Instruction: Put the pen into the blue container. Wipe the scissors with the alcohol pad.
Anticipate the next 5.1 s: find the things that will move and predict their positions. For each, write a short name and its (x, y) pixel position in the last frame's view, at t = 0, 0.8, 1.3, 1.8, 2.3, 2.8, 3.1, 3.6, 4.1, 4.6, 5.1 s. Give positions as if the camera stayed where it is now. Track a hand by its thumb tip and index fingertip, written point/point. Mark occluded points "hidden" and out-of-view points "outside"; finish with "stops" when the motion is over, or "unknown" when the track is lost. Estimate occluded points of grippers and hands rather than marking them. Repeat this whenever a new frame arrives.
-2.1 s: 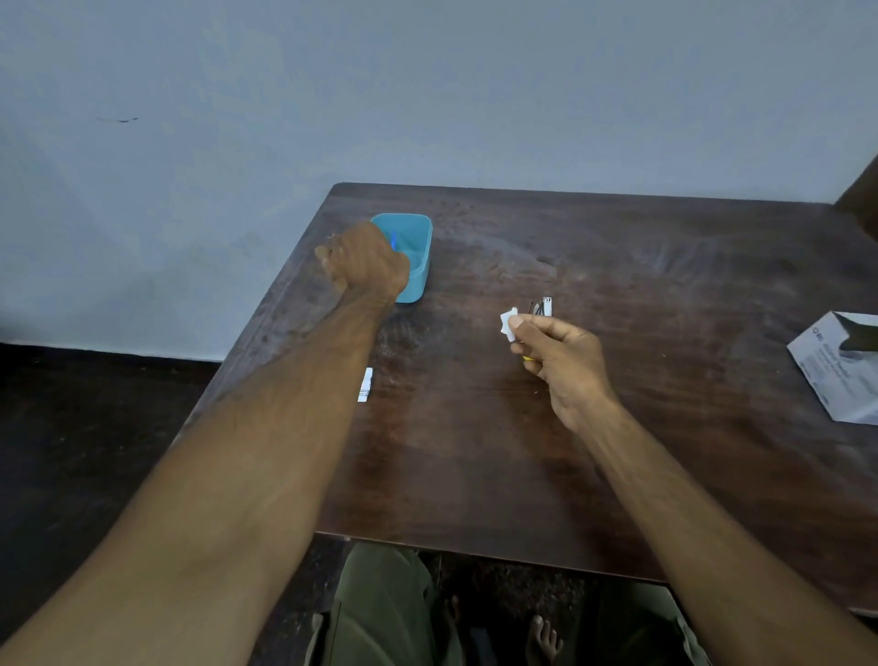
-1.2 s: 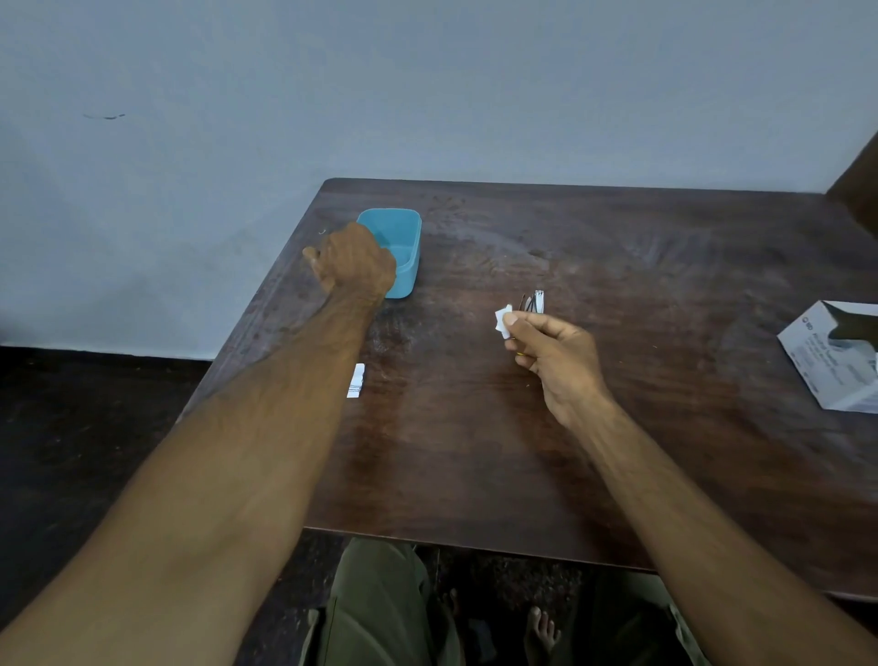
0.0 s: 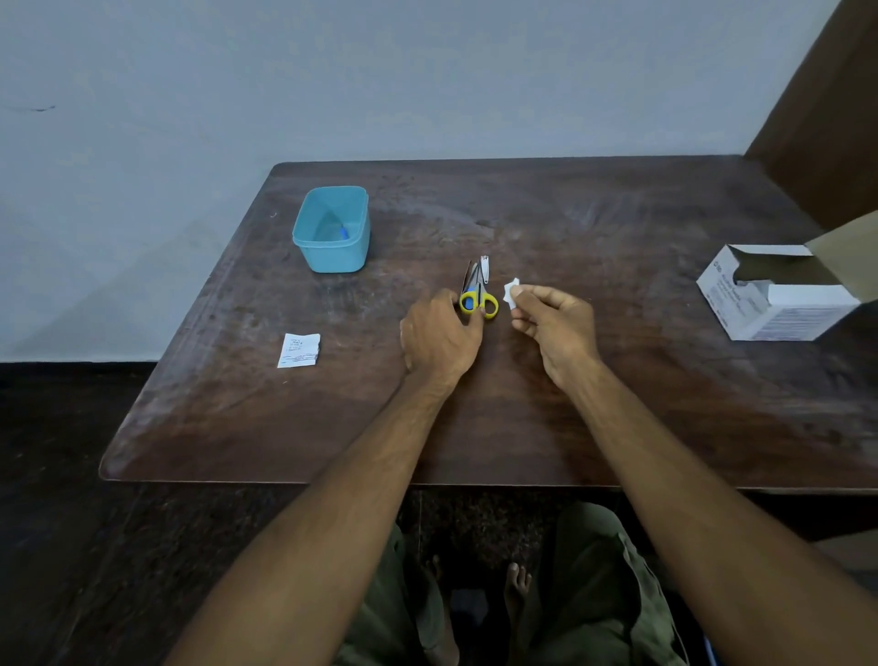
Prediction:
yellow-handled scissors: (479, 294) (477, 290) (475, 294) (479, 304) (482, 306) stops
white alcohol pad: (512, 293) (510, 294) (513, 285) (501, 284) (498, 281) (471, 285) (478, 271) (483, 280) (499, 290) (491, 287) (482, 298)
left hand: (480, 302)/(463, 303) (472, 306)/(472, 306) (456, 312)/(457, 314) (461, 326)/(469, 321) (469, 318)/(477, 326) (469, 319)/(475, 329) (473, 322)/(479, 330) (467, 320)/(476, 328) stops
right hand: (512, 290)/(513, 292) (512, 291)/(513, 293) (519, 280)/(516, 282) (504, 276)/(503, 282) (502, 274)/(496, 279) (480, 285)/(481, 288) (481, 267)/(489, 278) (491, 284)/(490, 290) (501, 281)/(500, 291) (489, 283)/(488, 294) (482, 298)/(480, 305)

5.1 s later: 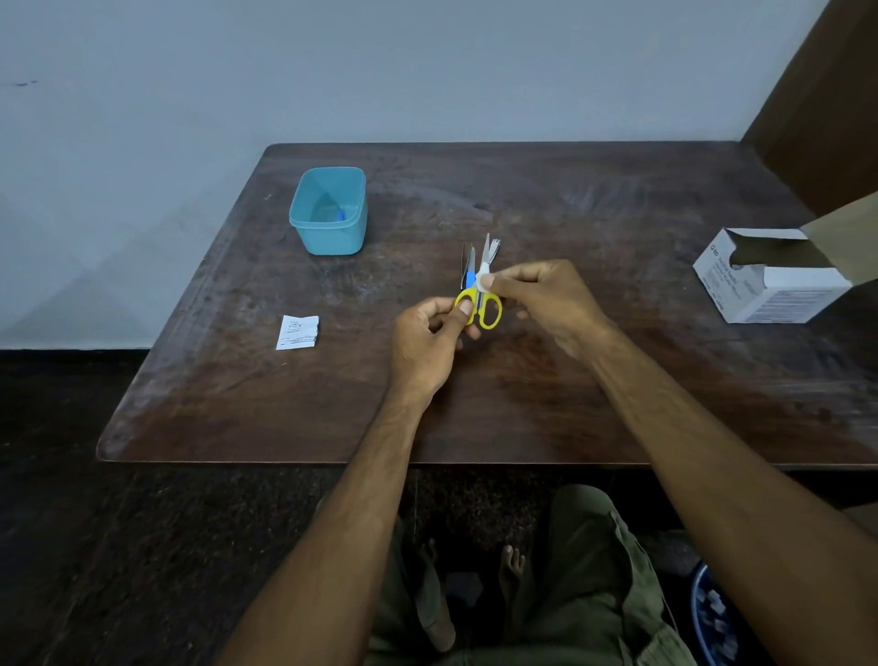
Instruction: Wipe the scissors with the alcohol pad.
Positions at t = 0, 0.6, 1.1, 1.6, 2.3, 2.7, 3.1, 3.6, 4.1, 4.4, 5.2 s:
yellow-handled scissors: (481, 293) (492, 298) (490, 298) (487, 298) (488, 308) (493, 310) (496, 312) (498, 312) (500, 311) (495, 314) (474, 286)
white alcohol pad: (483, 279) (501, 252) (497, 248) (492, 260) (483, 295) (494, 288) (500, 296) (516, 284) (527, 277) (504, 299) (515, 259)
left hand: (466, 301)/(477, 306) (475, 306)/(485, 312) (475, 306)/(485, 313) (474, 304)/(484, 312) (480, 310)/(485, 319) (481, 311)/(485, 319) (480, 314)/(487, 323) (483, 312)/(486, 321) (482, 309)/(484, 320) (480, 310)/(484, 323) (455, 295)/(464, 306)
right hand: (483, 279)/(481, 287) (497, 248)/(501, 261) (494, 243)/(500, 256) (489, 255)/(495, 265) (484, 289)/(492, 278) (499, 290)/(507, 278) (492, 300)/(499, 293) (513, 285)/(511, 282) (525, 275)/(522, 273) (500, 299)/(499, 297) (516, 249)/(520, 262)

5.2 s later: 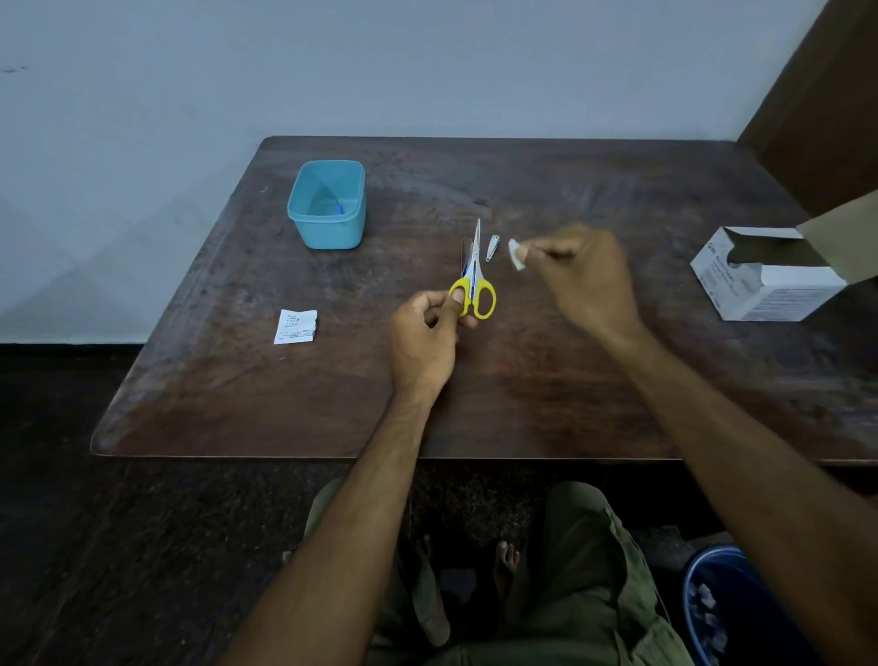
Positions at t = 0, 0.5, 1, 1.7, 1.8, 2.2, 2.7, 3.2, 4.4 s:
white alcohol pad: (516, 254) (474, 281) (469, 273) (480, 302) (486, 291) (470, 287) (468, 288) (465, 269) (472, 263)
right hand: (517, 244)/(520, 258) (480, 273)/(491, 292) (475, 270)/(469, 279) (478, 303)/(473, 305) (486, 289)/(480, 290) (477, 289)/(472, 284) (478, 289)/(470, 291) (471, 264)/(463, 269) (481, 259)/(480, 268)

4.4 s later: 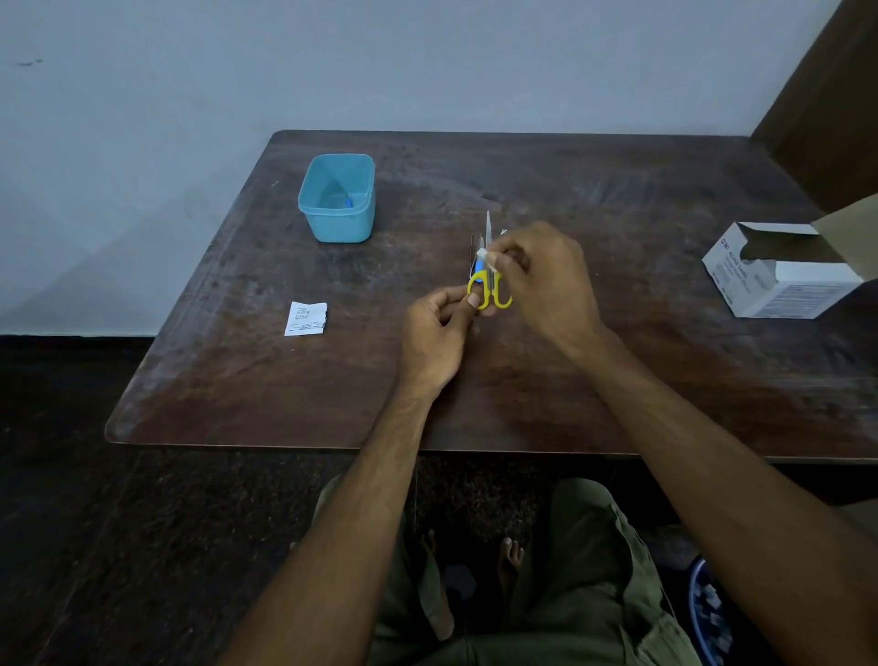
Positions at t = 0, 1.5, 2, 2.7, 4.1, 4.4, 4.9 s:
yellow-handled scissors: (488, 275) (488, 271) (492, 274) (491, 301) (486, 290) (488, 287) (505, 284)
white alcohol pad: (483, 255) (518, 284) (512, 282) (522, 277) (519, 294) (524, 293) (535, 289)
left hand: (474, 294)/(483, 296) (471, 288)/(481, 291) (480, 293)/(490, 296) (487, 297)/(492, 301) (480, 292)/(477, 288) (482, 289)/(476, 289) (499, 299)/(498, 299)
right hand: (492, 252)/(491, 261) (529, 289)/(523, 290) (515, 279)/(512, 280) (525, 272)/(525, 277) (520, 288)/(520, 292) (524, 288)/(524, 290) (530, 286)/(532, 290)

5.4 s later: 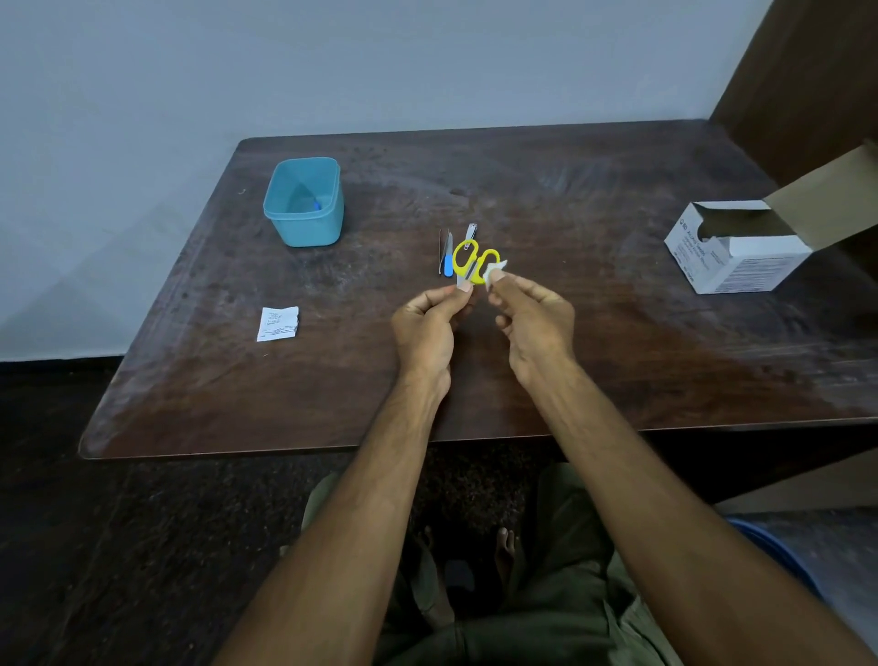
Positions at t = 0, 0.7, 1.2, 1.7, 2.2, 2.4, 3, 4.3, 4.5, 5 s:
yellow-handled scissors: (471, 272) (478, 272) (478, 277) (488, 283) (492, 282) (497, 285) (501, 292) (480, 296) stops
white alcohol pad: (494, 273) (492, 277) (508, 249) (498, 261) (531, 236) (506, 243) (516, 268) (468, 269) (468, 268) (496, 264)
left hand: (471, 294)/(469, 290) (475, 299)/(484, 290) (478, 299)/(482, 295) (471, 300)/(480, 298) (475, 296)/(487, 296) (478, 298)/(490, 302) (481, 298)/(486, 300) (460, 296)/(461, 304) stops
right hand: (488, 275)/(493, 278) (489, 276)/(490, 277) (505, 252)/(507, 251) (497, 259)/(500, 264) (535, 230)/(538, 237) (517, 240)/(514, 241) (513, 270)/(518, 271) (476, 268)/(477, 269) (480, 268)/(479, 265) (504, 264)/(502, 266)

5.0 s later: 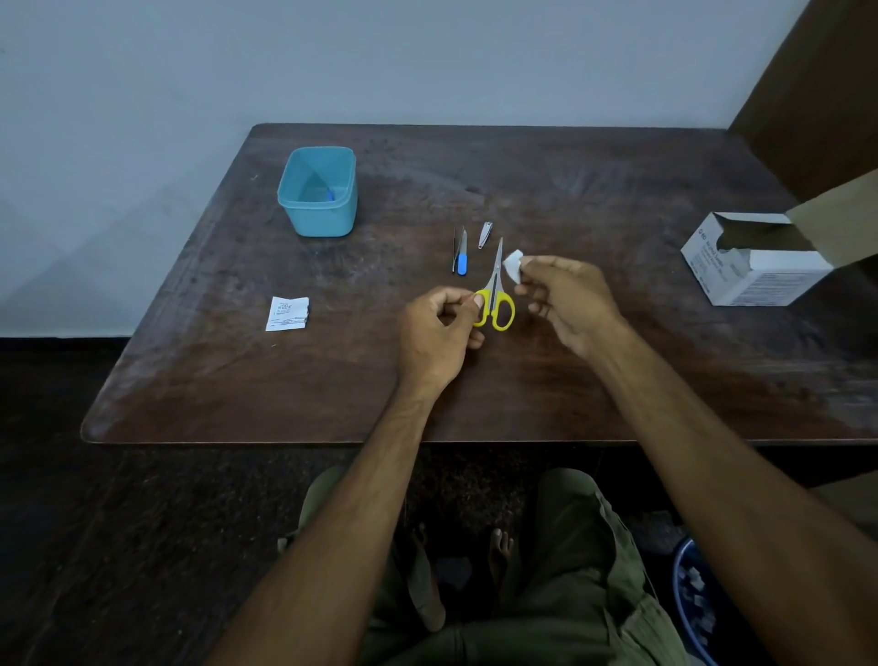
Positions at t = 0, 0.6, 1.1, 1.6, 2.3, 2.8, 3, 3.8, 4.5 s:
yellow-handled scissors: (495, 295) (496, 297) (499, 302) (486, 300) (490, 299) (486, 288) (484, 289) (455, 273) (312, 176)
white alcohol pad: (513, 265) (496, 267) (501, 268) (484, 271) (484, 258) (517, 281) (503, 292) (481, 274) (386, 195)
left hand: (473, 296)/(478, 301) (476, 296)/(479, 302) (486, 301)/(481, 312) (481, 298)/(470, 314) (482, 300)/(475, 314) (464, 293)/(465, 300) (463, 293)/(464, 300) (440, 289)/(440, 282) (306, 164)/(304, 171)
right hand: (521, 265)/(519, 267) (497, 264)/(496, 271) (500, 262)/(504, 268) (491, 264)/(485, 264) (484, 246)/(486, 260) (518, 274)/(519, 283) (500, 285)/(501, 293) (480, 271)/(482, 279) (389, 189)/(390, 196)

